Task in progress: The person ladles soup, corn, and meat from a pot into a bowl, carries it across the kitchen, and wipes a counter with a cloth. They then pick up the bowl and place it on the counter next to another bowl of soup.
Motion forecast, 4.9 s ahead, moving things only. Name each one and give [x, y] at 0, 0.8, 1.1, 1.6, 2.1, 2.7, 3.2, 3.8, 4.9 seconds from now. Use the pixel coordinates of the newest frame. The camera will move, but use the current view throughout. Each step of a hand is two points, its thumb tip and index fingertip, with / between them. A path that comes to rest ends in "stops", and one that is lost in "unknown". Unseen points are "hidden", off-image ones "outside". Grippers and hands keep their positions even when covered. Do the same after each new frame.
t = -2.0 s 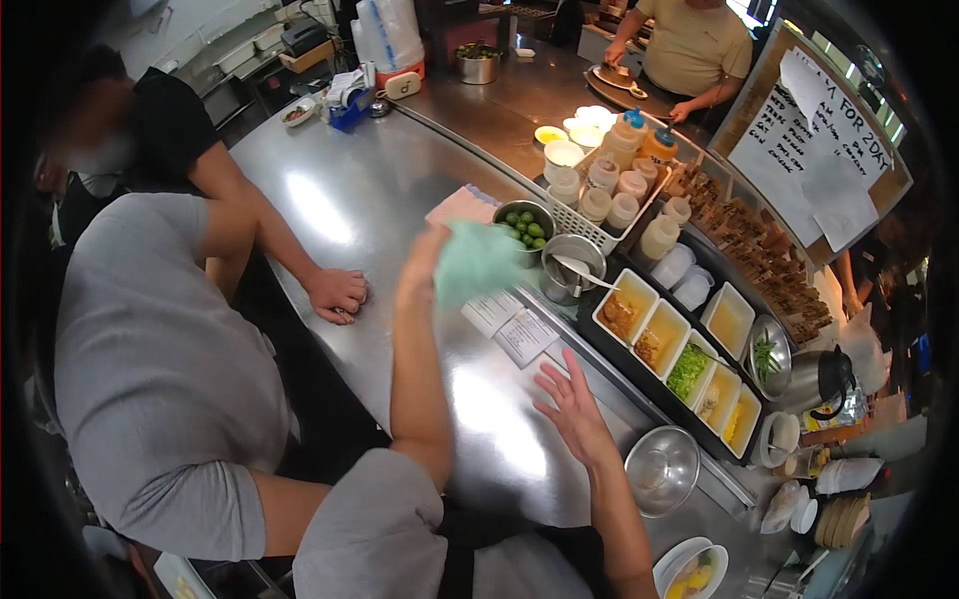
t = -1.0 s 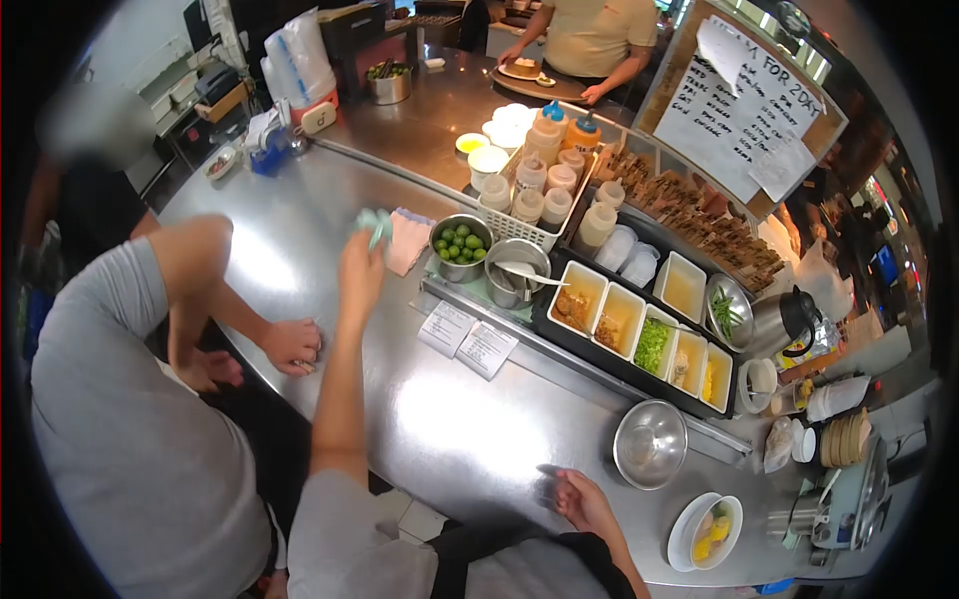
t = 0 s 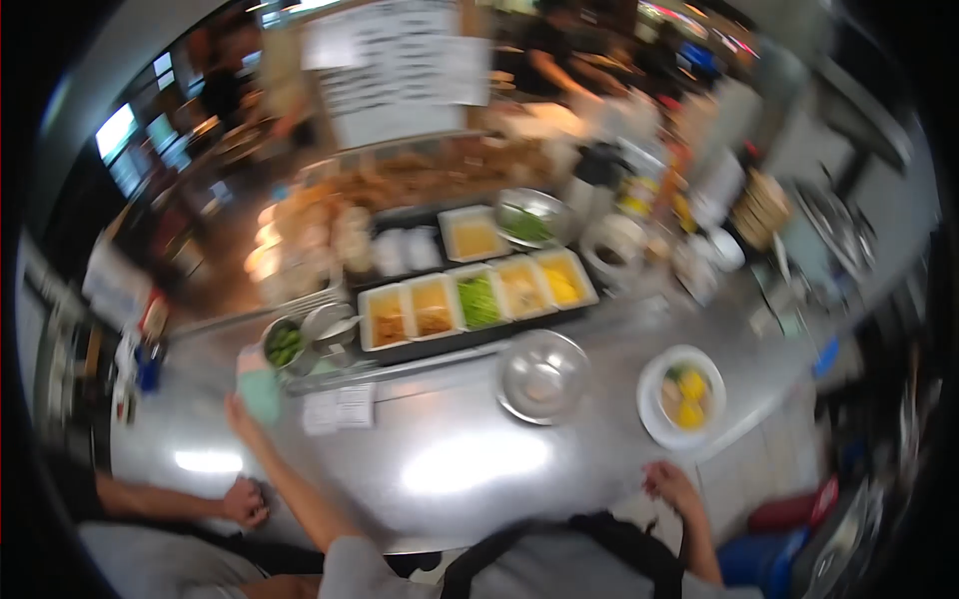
left hand: [238, 400]/[235, 393] [677, 436]/[675, 443] [669, 413]/[668, 418] [836, 310]/[835, 303] [880, 361]/[882, 355] [909, 396]/[913, 395] [912, 407]/[914, 405] unknown
right hand: [646, 468]/[643, 472] [782, 470]/[777, 468] [786, 455]/[782, 456] [818, 460]/[815, 465] [853, 448]/[849, 453] [870, 454]/[866, 459] [893, 456]/[890, 460] [896, 467]/[893, 471] unknown

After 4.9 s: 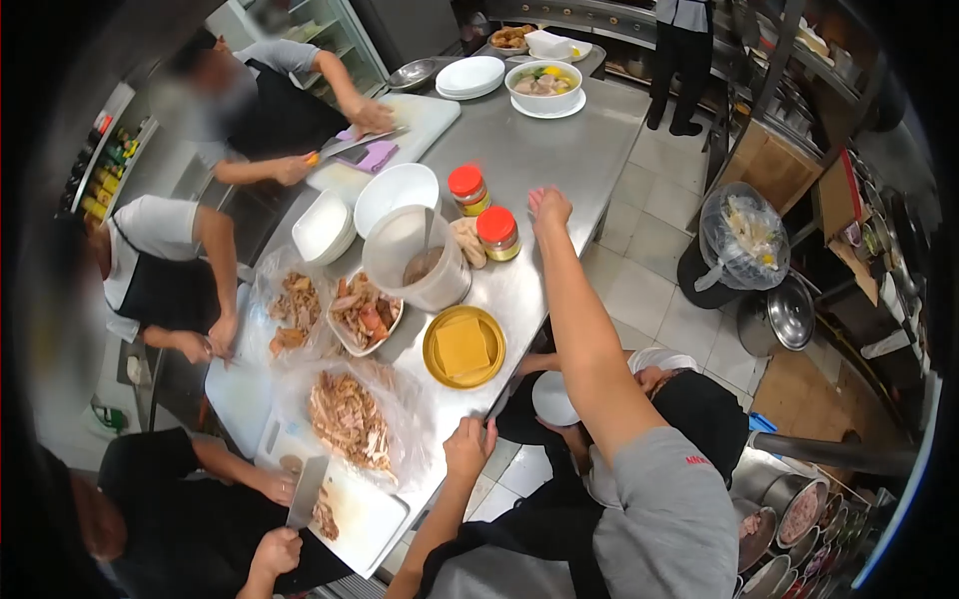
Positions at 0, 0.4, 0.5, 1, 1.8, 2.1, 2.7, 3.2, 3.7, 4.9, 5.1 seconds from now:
large white bowl of pork and corn soup with underplate: [544, 85] [544, 85] [544, 85] [545, 85] [546, 95] [545, 117] [547, 163] [547, 169] [550, 179] [551, 175] [559, 182]
left hand: [493, 421]/[483, 424] [488, 426]/[480, 413] [488, 426]/[481, 412] [488, 428]/[481, 408] [491, 428]/[484, 411] [487, 429]/[479, 418] [487, 429]/[479, 425] [538, 346]/[537, 324] [534, 272]/[511, 238] [513, 201]/[502, 198] [523, 211]/[514, 208]
right hand: [548, 185]/[547, 183] [542, 132]/[552, 135] [542, 124]/[552, 128] [546, 116]/[545, 118] [546, 127]/[550, 129] [549, 154]/[551, 154] [549, 210]/[557, 208] [553, 215]/[563, 215] [557, 223]/[567, 223] [564, 127]/[555, 146] [571, 134]/[556, 147]

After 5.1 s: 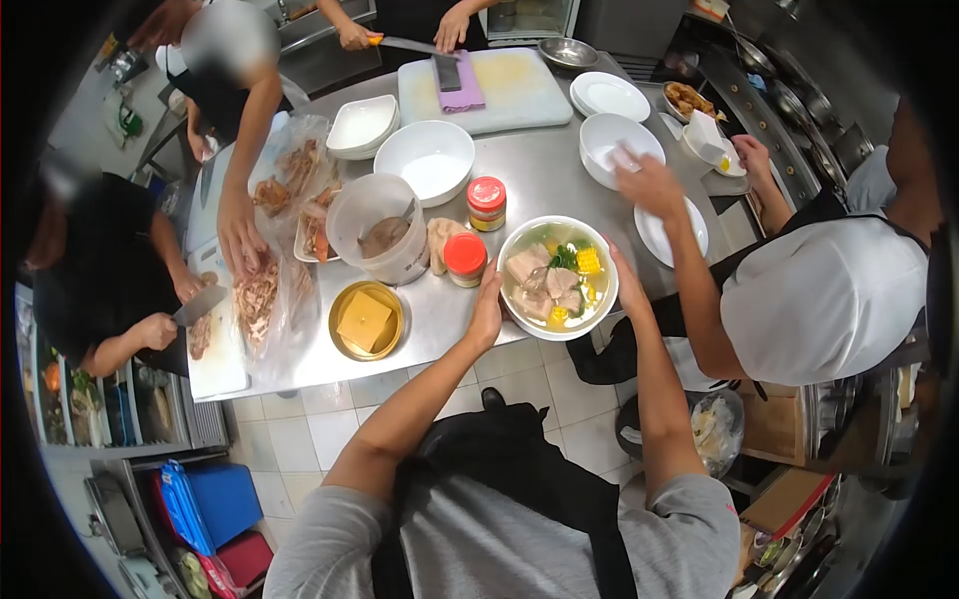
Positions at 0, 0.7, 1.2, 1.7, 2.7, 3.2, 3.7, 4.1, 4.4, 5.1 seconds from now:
large white bowl of pork and corn soup with underplate: [557, 276] [408, 386] [180, 494] [161, 554] outside hidden hidden hidden hidden hidden
left hand: [496, 273]/[502, 258] [345, 393]/[343, 359] [183, 507]/[182, 490] unknown
right hand: [616, 245]/[597, 239] [500, 312]/[482, 288] [191, 418]/[193, 403] [140, 509]/[145, 508] outside unknown

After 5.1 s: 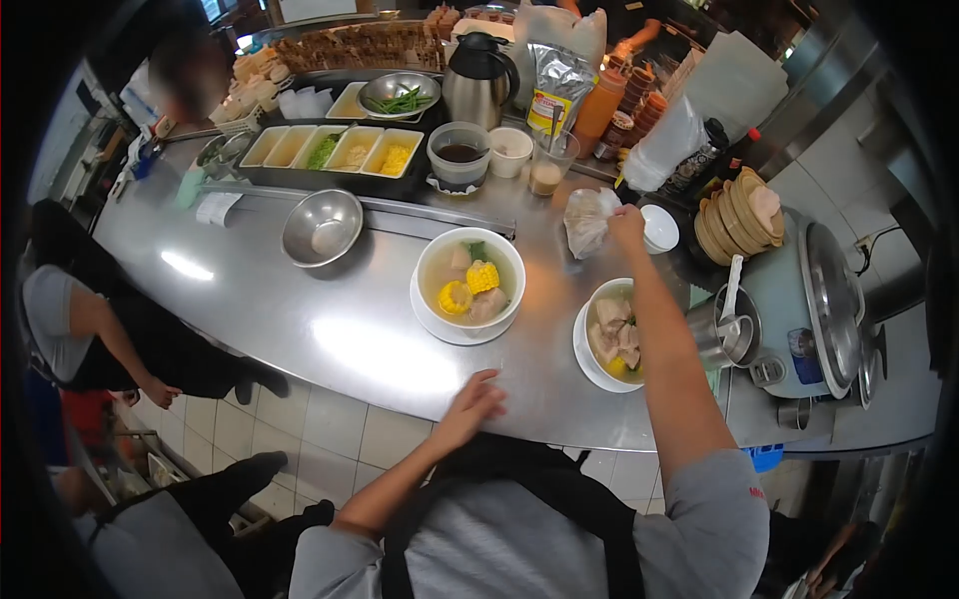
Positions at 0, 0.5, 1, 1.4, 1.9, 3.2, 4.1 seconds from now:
large white bowl of pork and corn soup with underplate: [617, 332] [617, 332] [617, 332] [617, 332] [617, 332] [649, 314] [651, 307]
white bowl of corn and meat soup with underplate: [470, 282] [470, 282] [470, 282] [470, 282] [470, 282] [537, 276] [550, 273]
small clear plastic bag of food: [589, 222] [613, 192] [293, 266] [187, 246] stops
left hand: [497, 391]/[496, 372] [380, 462]/[383, 451] [302, 457]/[309, 447] [260, 454]/[264, 447] [382, 366]/[372, 341] [502, 316]/[501, 301] [499, 285]/[507, 291]
right hand: [607, 216]/[615, 210] [643, 177]/[636, 166] [246, 249]/[243, 245] [190, 337]/[183, 331] [598, 426]/[596, 427] [660, 354]/[658, 352] [595, 367]/[586, 360]

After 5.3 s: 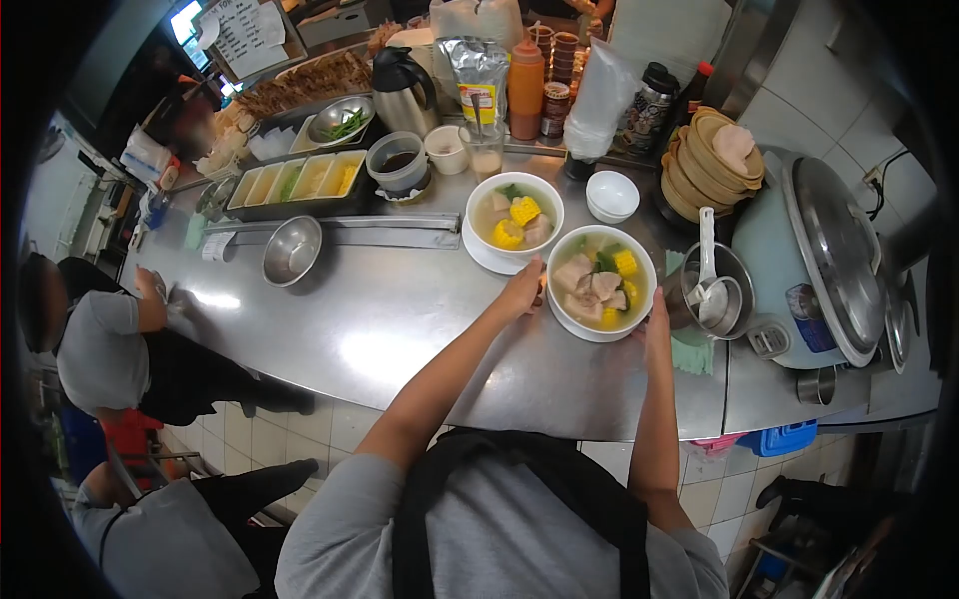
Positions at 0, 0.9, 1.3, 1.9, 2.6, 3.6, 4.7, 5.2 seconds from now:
large white bowl of pork and corn soup with underplate: [601, 280] [602, 282] [596, 302] [575, 296] [527, 348] [510, 197] stops
white bowl of corn and meat soup with underplate: [514, 219] [514, 219] [514, 219] [514, 219] [514, 219] [514, 219] [514, 219] [509, 248]
left hand: [537, 255]/[544, 272] [549, 250]/[566, 258] [532, 274]/[546, 271] [503, 272]/[508, 262] [459, 329]/[465, 324] [443, 184]/[449, 188] [442, 195]/[450, 206] [471, 249]/[474, 249]
right hand: [664, 289]/[651, 285] [662, 289]/[658, 278] [658, 298]/[658, 282] [653, 297]/[653, 277] [594, 342]/[598, 322] [574, 177]/[574, 166] [587, 192]/[581, 201] [563, 240]/[561, 237]

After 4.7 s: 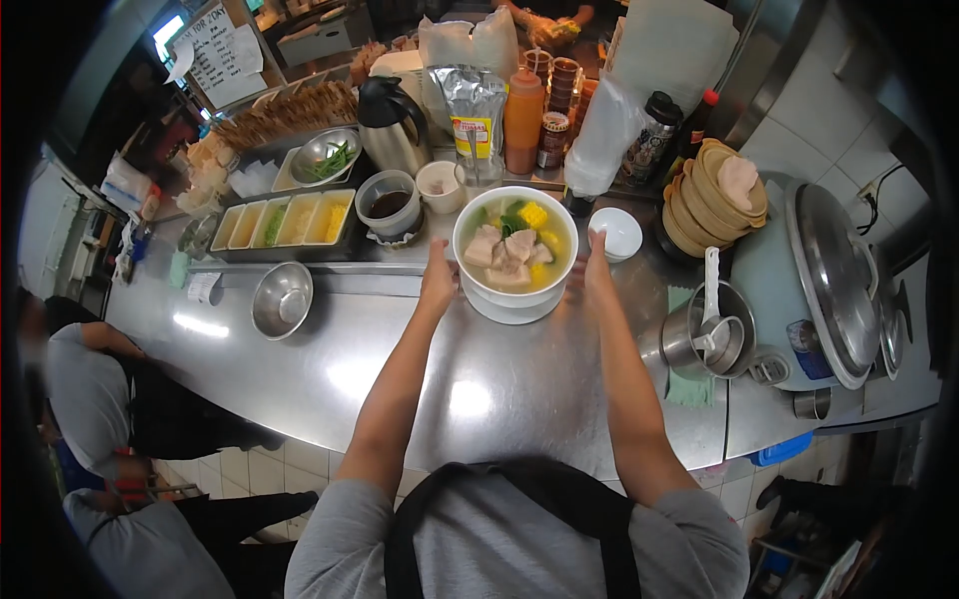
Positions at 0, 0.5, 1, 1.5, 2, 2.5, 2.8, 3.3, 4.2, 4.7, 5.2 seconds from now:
large white bowl of pork and corn soup with underplate: [515, 243] [515, 241] [535, 237] [545, 231] [545, 231] [545, 231] [545, 231] [545, 231] [545, 231] [545, 231] hidden
white bowl of corn and meat soup with underplate: [512, 304] [516, 305] [533, 300] [531, 272] [531, 272] [531, 272] [531, 272] [531, 272] [531, 272] [531, 272] hidden
left hand: [441, 245]/[449, 253] [472, 297]/[474, 297] [494, 295]/[495, 296] [504, 304]/[503, 296] [392, 419]/[407, 431] [301, 488]/[295, 480] [252, 500]/[249, 495] [179, 432]/[179, 429] [133, 262]/[125, 262] [115, 237]/[101, 237] [114, 223]/[102, 220]
right hand: [593, 238]/[585, 244] [566, 283]/[563, 280] [584, 276]/[582, 271] [617, 244]/[602, 254] [627, 250]/[621, 241] [344, 426]/[362, 442] [312, 405]/[317, 414] [226, 382]/[235, 393] [190, 353]/[192, 356] [192, 343]/[195, 347] [170, 306]/[173, 310]

